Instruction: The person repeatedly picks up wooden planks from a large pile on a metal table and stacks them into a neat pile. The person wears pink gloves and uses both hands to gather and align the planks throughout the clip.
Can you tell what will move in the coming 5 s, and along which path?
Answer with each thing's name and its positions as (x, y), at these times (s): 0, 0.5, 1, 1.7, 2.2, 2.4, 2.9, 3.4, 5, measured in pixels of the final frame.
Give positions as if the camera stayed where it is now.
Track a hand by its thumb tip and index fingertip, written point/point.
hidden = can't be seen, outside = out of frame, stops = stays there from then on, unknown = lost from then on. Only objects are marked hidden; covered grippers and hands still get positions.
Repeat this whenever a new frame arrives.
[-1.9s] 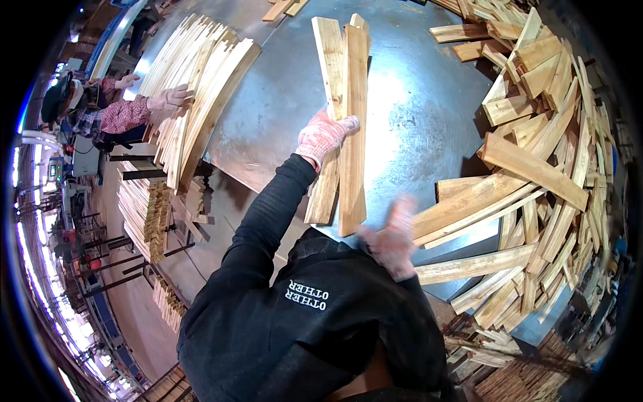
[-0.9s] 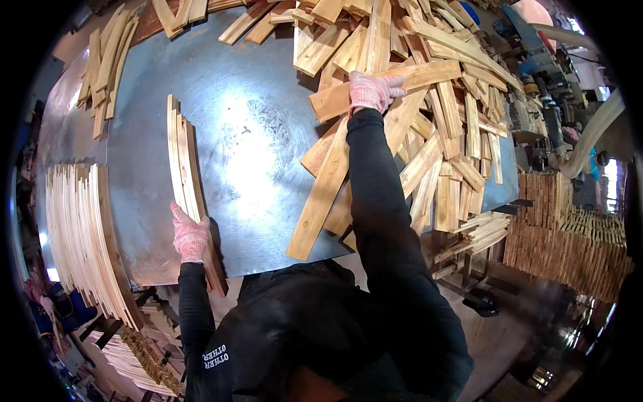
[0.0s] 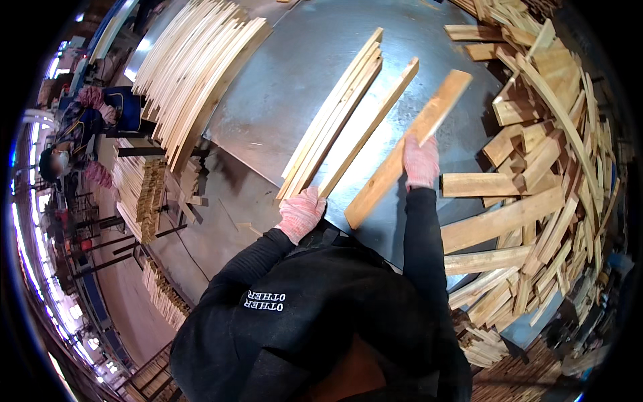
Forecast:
bundle of wooden planks: (330, 111) (342, 107) (356, 119) (328, 120) (325, 128) (325, 128) (349, 126) (341, 127) (341, 127)
wooden plank: hidden (517, 64) (507, 146) (364, 113) hidden hidden hidden hidden hidden
wooden plank: hidden hidden hidden hidden (413, 136) (379, 127) hidden hidden hidden
pair of wooden planks: hidden hidden hidden (528, 245) (465, 156) (416, 154) (380, 127) hidden hidden
pair of wooden planks: hidden hidden hidden hidden (545, 175) (545, 175) (530, 153) (429, 166) (388, 134)
pair of wooden planks: hidden hidden hidden hidden hidden hidden (575, 186) (556, 168) (492, 189)
left hand: (326, 201)/(315, 196) (315, 190)/(294, 153) (436, 188)/(444, 147) (336, 158)/(327, 132) (416, 181)/(412, 176) (363, 181)/(351, 171) (346, 189)/(344, 159) (398, 202)/(394, 191) (423, 244)/(423, 209)
right hand: (412, 136)/(426, 138) (455, 105)/(471, 87) (494, 146)/(497, 144) (534, 224)/(547, 221) (446, 187)/(434, 187) (399, 174)/(396, 181) (485, 166)/(526, 177) (521, 156)/(557, 181) (450, 198)/(463, 186)

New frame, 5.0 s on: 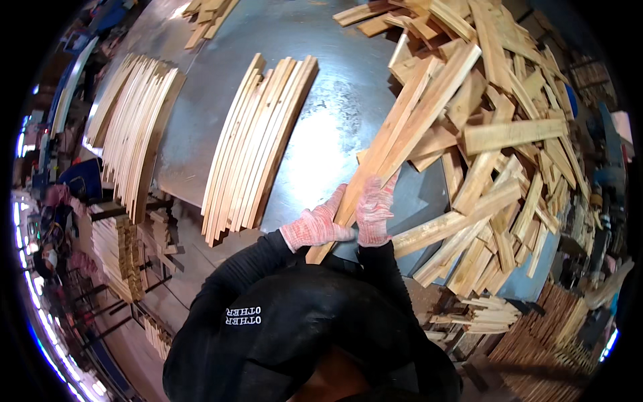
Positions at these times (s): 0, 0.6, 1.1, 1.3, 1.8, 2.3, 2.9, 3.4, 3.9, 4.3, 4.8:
bundle of wooden planks: (251, 146) (247, 144) (265, 134) (261, 29) (248, 113) (189, 137) (178, 135) stops
pair of wooden planks: (394, 146) (288, 150) hidden hidden hidden hidden hidden hidden hidden hidden hidden
wooden plank: hidden (414, 146) (414, 146) (414, 146) (414, 146) (414, 146) (422, 159) (387, 181) (264, 150) (259, 146) (264, 149)
wooden plank: hidden hidden hidden hidden hidden hidden (509, 135) (498, 130) (406, 139) (298, 147) (291, 147)
left hand: (349, 227)/(345, 194) (251, 171)/(234, 158) (245, 104)/(245, 82) (176, 12)/outside (213, 134)/(221, 118) (171, 160)/(162, 156) (248, 149)/(241, 121) (348, 210)/(350, 203) (258, 189)/(252, 177) (259, 165)/(282, 163) (276, 214)/(284, 203)
right hand: (363, 174)/(379, 158) (290, 160)/(309, 151) (285, 87)/(308, 78) (318, 0)/outside (255, 124)/(288, 105) (189, 163)/(201, 133) (404, 151)/(444, 158) (457, 154)/(500, 155) (388, 211)/(406, 193) (309, 191)/(313, 167) (302, 190)/(308, 168)

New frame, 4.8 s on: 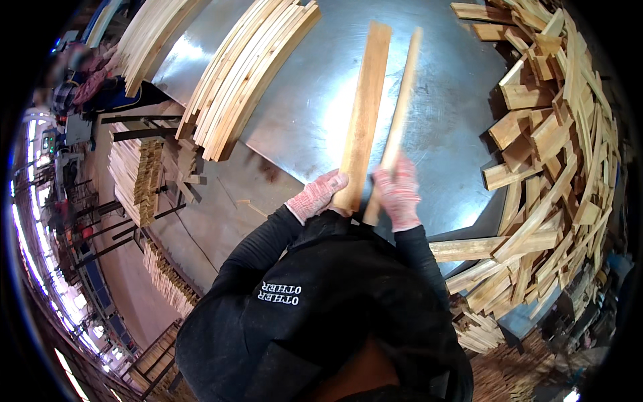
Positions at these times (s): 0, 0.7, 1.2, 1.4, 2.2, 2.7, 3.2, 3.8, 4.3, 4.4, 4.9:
wooden plank: (364, 116) (362, 43) outside outside hidden hidden hidden hidden hidden hidden hidden
wooden plank: (396, 126) (374, 42) outside outside hidden hidden hidden hidden hidden hidden hidden
bunch of wooden planks: hidden hidden hidden (561, 81) (486, 139) (490, 169) (515, 163) (483, 157) (510, 144) (505, 125) (385, 118)
left hand: (349, 185)/(354, 173) (371, 121)/(370, 115) outside (383, 14)/(380, 14) (489, 176)/(485, 165) (489, 190)/(488, 178) (501, 201)/(498, 188) (482, 183)/(479, 172) (504, 201)/(495, 173) (508, 188)/(496, 150) (400, 149)/(366, 114)
right hand: (383, 169)/(396, 149) (429, 147)/(431, 140) (497, 167)/(515, 154) (572, 136)/(598, 124) (555, 190)/(568, 213) (530, 195)/(553, 201) (469, 249)/(505, 232) (532, 201)/(557, 202) (483, 208)/(522, 185) (478, 194)/(519, 164) (386, 130)/(403, 122)

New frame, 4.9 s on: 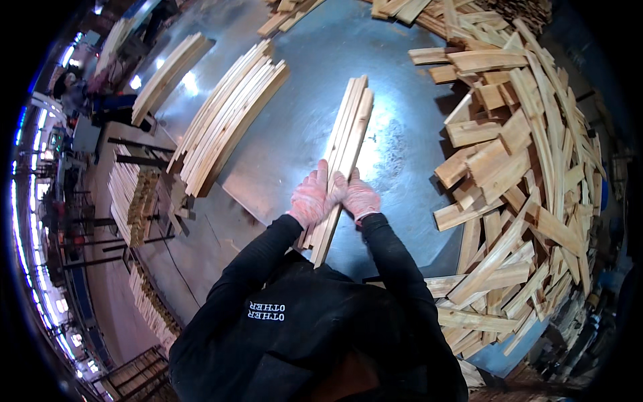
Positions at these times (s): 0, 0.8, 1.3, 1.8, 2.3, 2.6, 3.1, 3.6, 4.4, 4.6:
bunch of wooden planks: (337, 166) (289, 141) (265, 126) hidden hidden hidden hidden hidden hidden hidden
wooden plank: hidden hidden hidden (518, 77) (490, 179) (500, 160) (487, 168) (404, 124) (317, 151) (305, 167)
knotty wooden plank: hidden hidden hidden hidden (546, 152) (504, 184) (485, 202) (420, 158) (327, 154) (315, 166)
wooden plank: hidden hidden hidden (549, 242) (549, 242) (559, 248) (544, 230) (545, 226) (380, 168) (387, 172)
wooden plank: hidden hidden hidden hidden (531, 260) (531, 260) (531, 260) (516, 244) (347, 172) (347, 172)
left hand: (345, 193)/(319, 163) (258, 186)/(256, 195) (248, 178)/(232, 152) (445, 195)/(444, 152) (490, 195)/(484, 193) (496, 213)/(491, 197) (474, 229)/(471, 215) (398, 201)/(396, 184) (306, 186)/(300, 168) (298, 186)/(289, 171)
right hand: (337, 177)/(358, 170) (271, 169)/(309, 154) (361, 122)/(374, 96) (524, 135)/(534, 120) (529, 192)/(541, 192) (544, 256)/(564, 268) (529, 252)/(521, 239) (506, 270)/(503, 229) (355, 185)/(362, 187) (360, 186)/(361, 189)

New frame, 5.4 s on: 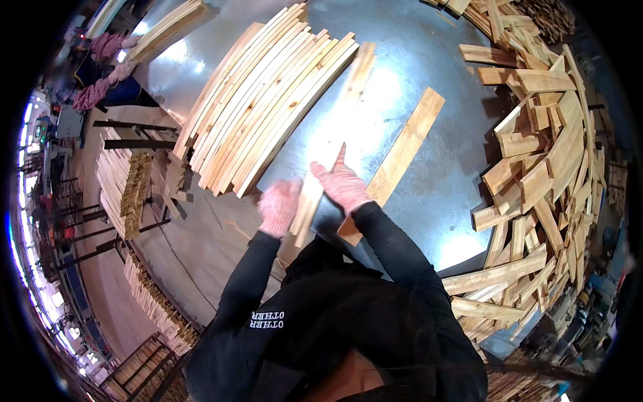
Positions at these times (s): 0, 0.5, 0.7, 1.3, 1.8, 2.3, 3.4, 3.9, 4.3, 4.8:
wooden plank: (394, 163) (403, 160) (423, 163) outside hidden hidden hidden hidden hidden hidden
wooden plank: hidden hidden hidden hidden (504, 279) (507, 266) (403, 218) (425, 183) (417, 165) (396, 142)
wooden plank: hidden hidden hidden hidden (538, 208) (523, 230) (445, 213) (383, 190) (387, 184) (369, 157)
wooden plank: hidden hidden hidden hidden (486, 311) (486, 311) (486, 311) (485, 289) (489, 301) (458, 278)
left hand: (301, 182)/(296, 186) (358, 217)/(342, 186) (395, 239)/(400, 235) outside (478, 250)/(475, 240) (483, 290)/(487, 250) (404, 199)/(399, 193) (406, 213)/(403, 202) (408, 215)/(401, 205) (384, 185)/(374, 174)
right hand: (313, 167)/(352, 142) (402, 159)/(423, 152) (443, 156)/(425, 133) (443, 205)/(446, 193) (546, 235)/(564, 223) (542, 261)/(551, 256) (434, 286)/(459, 260) (474, 299)/(500, 282) (476, 302)/(504, 298) (464, 323)/(477, 283)

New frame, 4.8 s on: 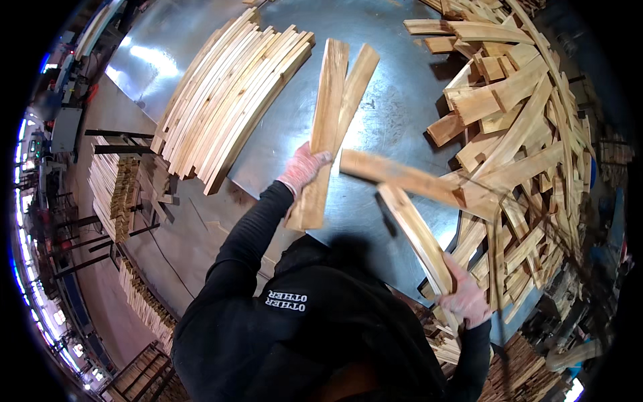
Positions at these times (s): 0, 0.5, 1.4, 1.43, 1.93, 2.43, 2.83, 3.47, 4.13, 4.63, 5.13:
wooden plank: (342, 116) (317, 125) (306, 122) (307, 120) (298, 127) (301, 137) stops
wooden plank: (321, 136) (300, 130) (311, 126) (312, 123) (304, 130) (310, 139) stops
wooden plank: (422, 246) (320, 148) (317, 131) (317, 128) (309, 135) (315, 143) stops
wooden plank: (417, 183) (417, 183) (331, 138) (331, 134) (320, 140) (321, 149) stops
wooden plank: hidden hidden (539, 109) (534, 102) (488, 53) (521, 157) (479, 156) (427, 136) (313, 2) outside outside
wooden plank: hidden hidden hidden hidden hidden hidden (507, 113) (435, 131) (403, 141) (391, 151) (398, 144)
left hand: (330, 155)/(323, 149) (324, 167)/(302, 145) (306, 187)/(280, 148) (305, 188)/(279, 149) (302, 187)/(273, 150) (384, 186)/(370, 153) (423, 217)/(428, 202) (408, 191)/(406, 178) (300, 25)/(318, 34) (385, 75)/(387, 37) (381, 46)/(381, 28)
right hand: (436, 297)/(446, 251) (344, 145)/(365, 122) (536, 150)/(565, 147) (533, 152)/(561, 142) (514, 134)/(522, 126) (481, 214)/(468, 208) (491, 166)/(517, 158) (420, 186)/(421, 177) (389, 217)/(399, 204) (377, 212)/(393, 205) (388, 203)/(397, 195)

